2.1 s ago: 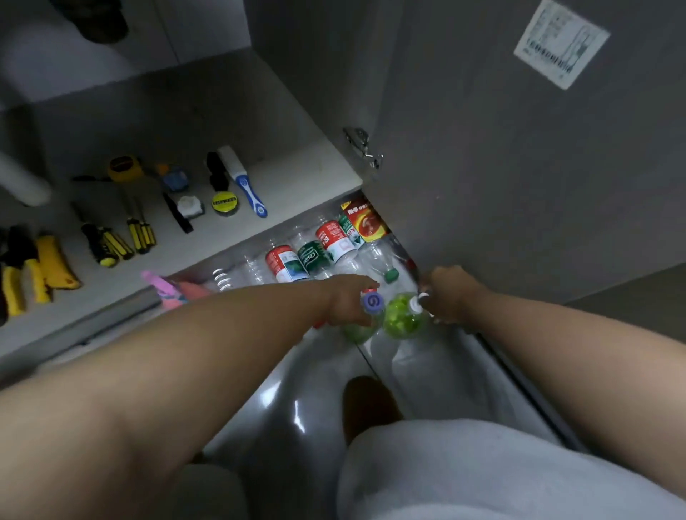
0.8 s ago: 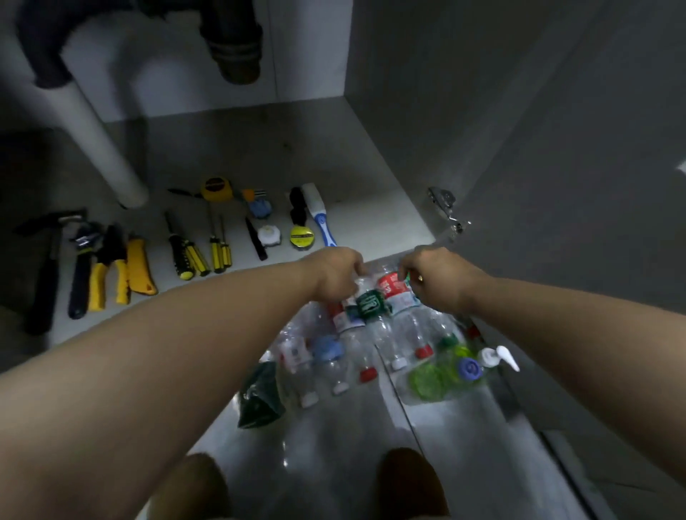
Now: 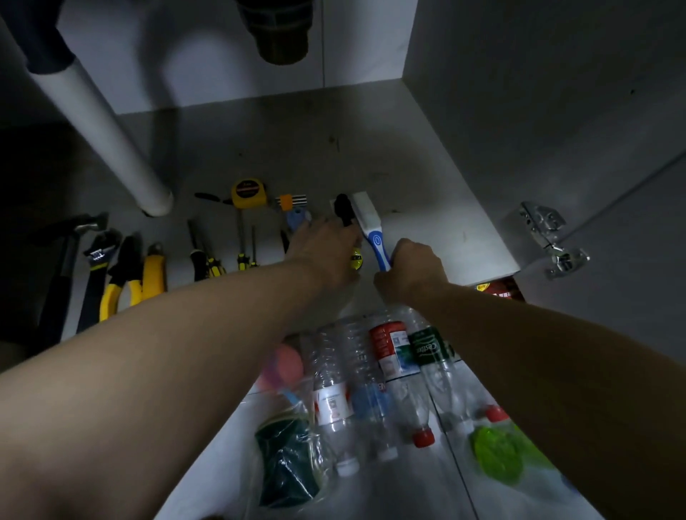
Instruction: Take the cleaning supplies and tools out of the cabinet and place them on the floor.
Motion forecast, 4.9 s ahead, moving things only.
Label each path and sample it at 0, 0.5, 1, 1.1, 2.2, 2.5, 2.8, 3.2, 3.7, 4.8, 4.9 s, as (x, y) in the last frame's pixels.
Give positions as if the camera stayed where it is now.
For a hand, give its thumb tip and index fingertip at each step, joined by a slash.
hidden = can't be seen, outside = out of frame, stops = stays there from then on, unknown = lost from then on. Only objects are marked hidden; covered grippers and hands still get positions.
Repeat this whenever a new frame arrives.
blue and white scrub brush: (373, 232) (400, 243) (188, 360) (164, 396) (185, 393) stops
tape roll with yellow label: (355, 258) (344, 240) (108, 339) (96, 391) (164, 423) stops
hex key set in orange holder: (289, 202) (289, 202) (289, 202) (289, 202) (289, 202) (289, 202) (289, 202) (289, 202) (291, 201) (271, 174) (251, 174)
black bundled strap: (343, 207) (343, 207) (343, 207) (343, 207) (343, 207) (343, 207) (343, 207) (343, 207) (339, 222) (363, 239) (361, 239)
left hand: (360, 265)/(358, 236) (351, 254)/(344, 226) (116, 365)/(96, 338) (106, 404)/(88, 386) (161, 440)/(152, 412) (154, 437)/(158, 407) (176, 350)/(189, 333) (283, 272)/(293, 243) (266, 220)/(275, 197) (269, 179)/(266, 180) (252, 182)/(251, 184)
right hand: (375, 276)/(393, 259) (384, 295)/(406, 286) (211, 464)/(227, 435) (191, 489)/(210, 460) (189, 462)/(171, 463) (236, 476)/(232, 482) (333, 417)/(336, 426) (351, 270)/(341, 229) (342, 247)/(340, 229) (362, 251)/(365, 240) (362, 257)/(360, 250)

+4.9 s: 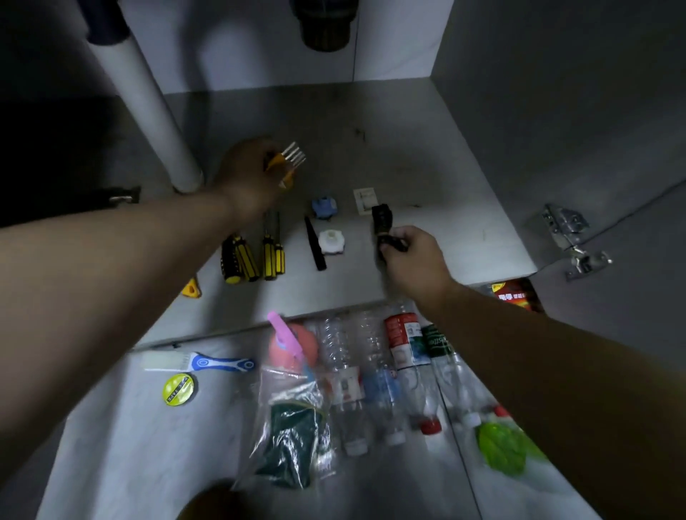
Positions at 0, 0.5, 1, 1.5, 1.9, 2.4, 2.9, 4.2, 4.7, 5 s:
hex key set in orange holder: (284, 159) (175, 317) (154, 425) (138, 403) hidden hidden hidden hidden hidden hidden
black bundled strap: (385, 229) (235, 326) (209, 400) stops
white plastic fitting: (332, 241) (332, 241) (332, 241) (332, 241) (332, 241) (332, 241) (335, 243) (258, 266) (253, 283) (222, 305)
blue plastic fitting: (324, 207) (324, 207) (324, 207) (324, 207) (324, 207) (324, 207) (324, 207) (337, 241) (400, 459) (427, 486)
left hand: (287, 165)/(285, 167) (167, 337)/(166, 313) (143, 444)/(150, 427) (142, 417)/(128, 408) (134, 412)/(139, 390) (238, 268)/(255, 262) (283, 266)/(292, 245) (274, 270)/(269, 262) (263, 280)/(267, 278) (230, 301)/(233, 296)
right hand: (386, 245)/(384, 240) (231, 335)/(232, 332) (193, 429)/(222, 403) (176, 427)/(162, 427) (155, 381)/(143, 395) (338, 249)/(333, 221) (343, 239)/(341, 236) (345, 232)/(348, 229) (403, 446)/(425, 445) (425, 478)/(438, 475)

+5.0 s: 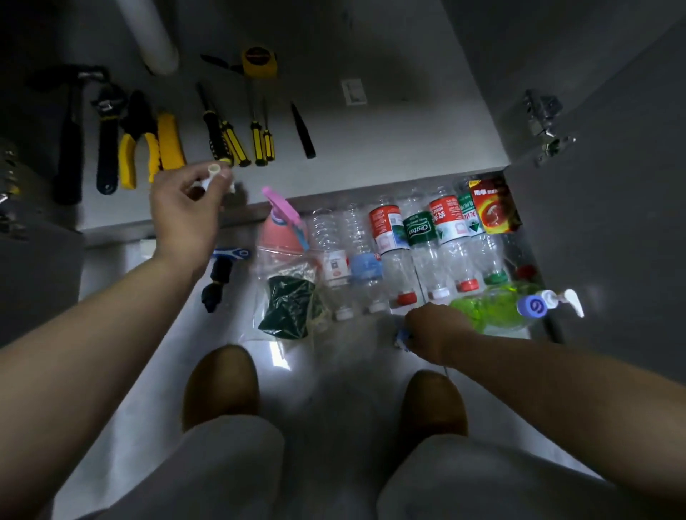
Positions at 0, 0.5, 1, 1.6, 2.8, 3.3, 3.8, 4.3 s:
white plastic fitting: (219, 177) (183, 245) (179, 306) stops
black tweezers: (303, 131) (303, 131) (303, 131) (303, 131) (211, 81) (168, 159) (208, 311) (234, 291)
claw hammer with black handle: (72, 131) (72, 131) (72, 131) (72, 131) (75, 115) (115, 207) (143, 345) (140, 333)
left hand: (228, 169)/(229, 167) (188, 235)/(184, 236) (179, 308)/(179, 309) (172, 180)/(181, 178) (91, 148)/(78, 145) (116, 249)/(117, 234) (142, 379)/(145, 366) (143, 363)/(146, 349)
right hand: (402, 332)/(412, 332) (356, 280)/(372, 280) (332, 222)/(349, 240) (305, 169)/(304, 169) (218, 105)/(227, 100) (169, 187)/(177, 180) (206, 341)/(218, 324) (229, 314)/(244, 283)

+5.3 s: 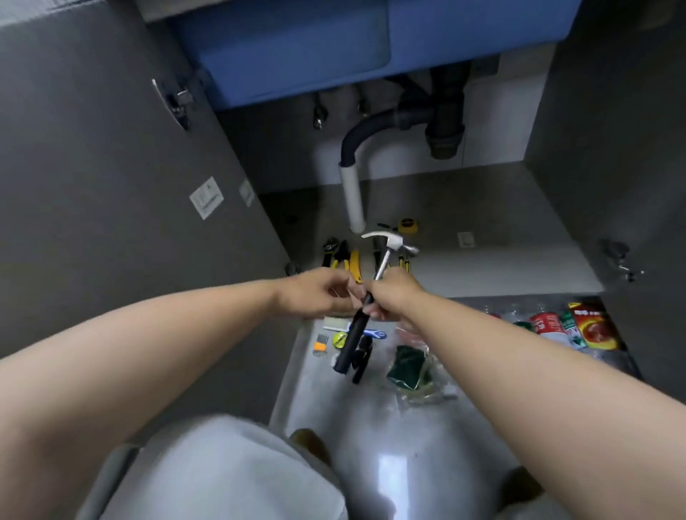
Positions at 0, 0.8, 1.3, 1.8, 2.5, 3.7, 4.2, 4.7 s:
claw hammer with black handle: (368, 301) (378, 418) (397, 430) stops
adjustable wrench with black handle: (329, 252) (329, 252) (329, 252) (329, 252) (327, 256) (345, 391) (356, 385) (353, 388)
yellow tape measure: (407, 226) (407, 226) (407, 226) (407, 226) (421, 235) (368, 302) (363, 326) (345, 351)
left hand: (359, 307)/(356, 303) (328, 360)/(335, 363) (337, 301)/(341, 301) (335, 266)/(336, 246) (327, 276)/(321, 272) (330, 407)/(342, 398) (347, 394)/(354, 376) (345, 356)/(353, 353)
right hand: (366, 288)/(366, 295) (392, 422)/(387, 417) (358, 306)/(362, 312) (413, 250)/(402, 225) (420, 240)/(421, 221) (357, 309)/(360, 293) (355, 336)/(357, 309) (349, 358)/(345, 328)

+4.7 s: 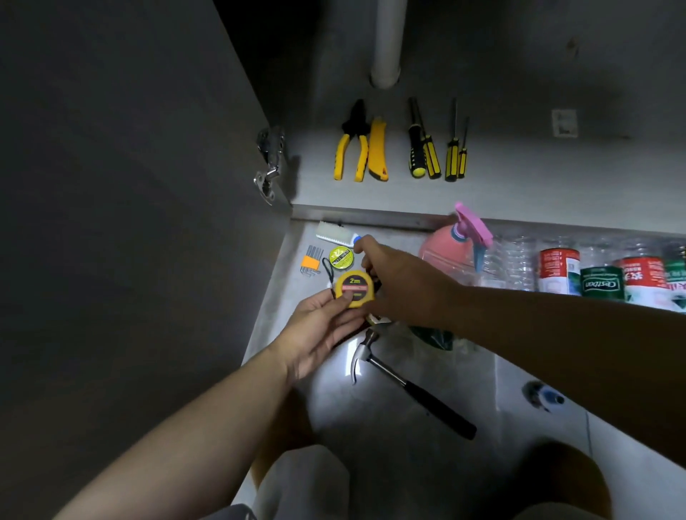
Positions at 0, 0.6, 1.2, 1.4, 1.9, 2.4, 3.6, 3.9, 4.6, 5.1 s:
yellow tape measure: (354, 288) (310, 303) stops
yellow-handled pliers: (353, 140) (353, 140) (353, 140) (353, 140) (356, 133) (344, 149) (364, 262) (341, 280) (340, 275) (386, 289)
small yellow and black screwdriver: (463, 155) (463, 155) (463, 155) (463, 155) (467, 147) (486, 140) (457, 291) (402, 302) (349, 387) (349, 387)
pink spray bottle: (452, 247) (452, 247) (452, 247) (452, 247) (452, 247) (452, 247) (452, 247) (452, 247) (452, 247) (446, 263)
left hand: (353, 296)/(364, 291) (315, 324)/(316, 315) (351, 212)/(361, 208) (361, 163)/(352, 148) (365, 165)/(342, 145) (360, 184)/(334, 165) (373, 304)/(356, 283) (359, 311)/(350, 298) (355, 311)/(339, 296) (398, 326)/(387, 313)
right hand: (362, 305)/(359, 258) (392, 293)/(391, 300) (437, 175)/(430, 179) (487, 154)/(478, 158) (465, 160)/(475, 151) (481, 166)/(485, 163) (454, 312)/(455, 306) (406, 326)/(410, 319) (442, 302)/(449, 266) (461, 308)/(477, 307)

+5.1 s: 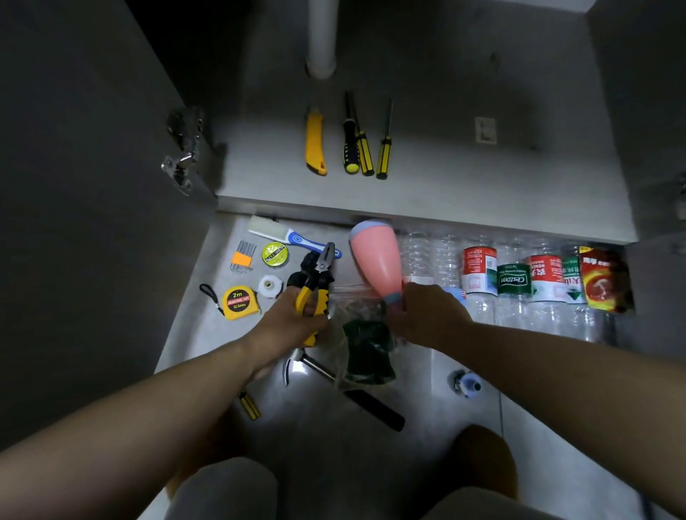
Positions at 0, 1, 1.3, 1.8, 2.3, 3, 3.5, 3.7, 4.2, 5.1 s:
yellow-handled pliers: (317, 287) (329, 277) (351, 289) (403, 317) (443, 378) (414, 385) stops
pink spray bottle: (377, 261) (380, 249) (380, 242) (378, 248) stops
clear bag of green scouring pads: (367, 347) (367, 347) (367, 347) (364, 317) (378, 351) (375, 318) (362, 322) stops
yellow utility knife: (315, 142) (315, 142) (315, 142) (315, 142) (315, 142) (315, 142) (315, 142) (315, 143) (305, 135) (301, 263)
long yellow and black screwdriver: (385, 146) (385, 146) (385, 146) (385, 146) (385, 146) (385, 146) (385, 146) (385, 146) (382, 146) (518, 414)
left hand: (329, 324)/(318, 311) (345, 314)/(325, 292) (353, 332)/(338, 306) (401, 366)/(393, 323) (376, 402)/(397, 334) (360, 366)/(397, 316) (315, 207)/(327, 190) (319, 168)/(325, 131) (311, 165)/(312, 152) (303, 295)/(316, 286)
right hand: (390, 305)/(406, 303) (387, 220)/(406, 209) (398, 215)/(415, 208) (421, 333)/(417, 341) (437, 379)/(446, 386) (435, 389)/(432, 374) (432, 215)/(427, 228) (401, 171)/(397, 172) (386, 160)/(399, 160) (524, 438)/(531, 435)

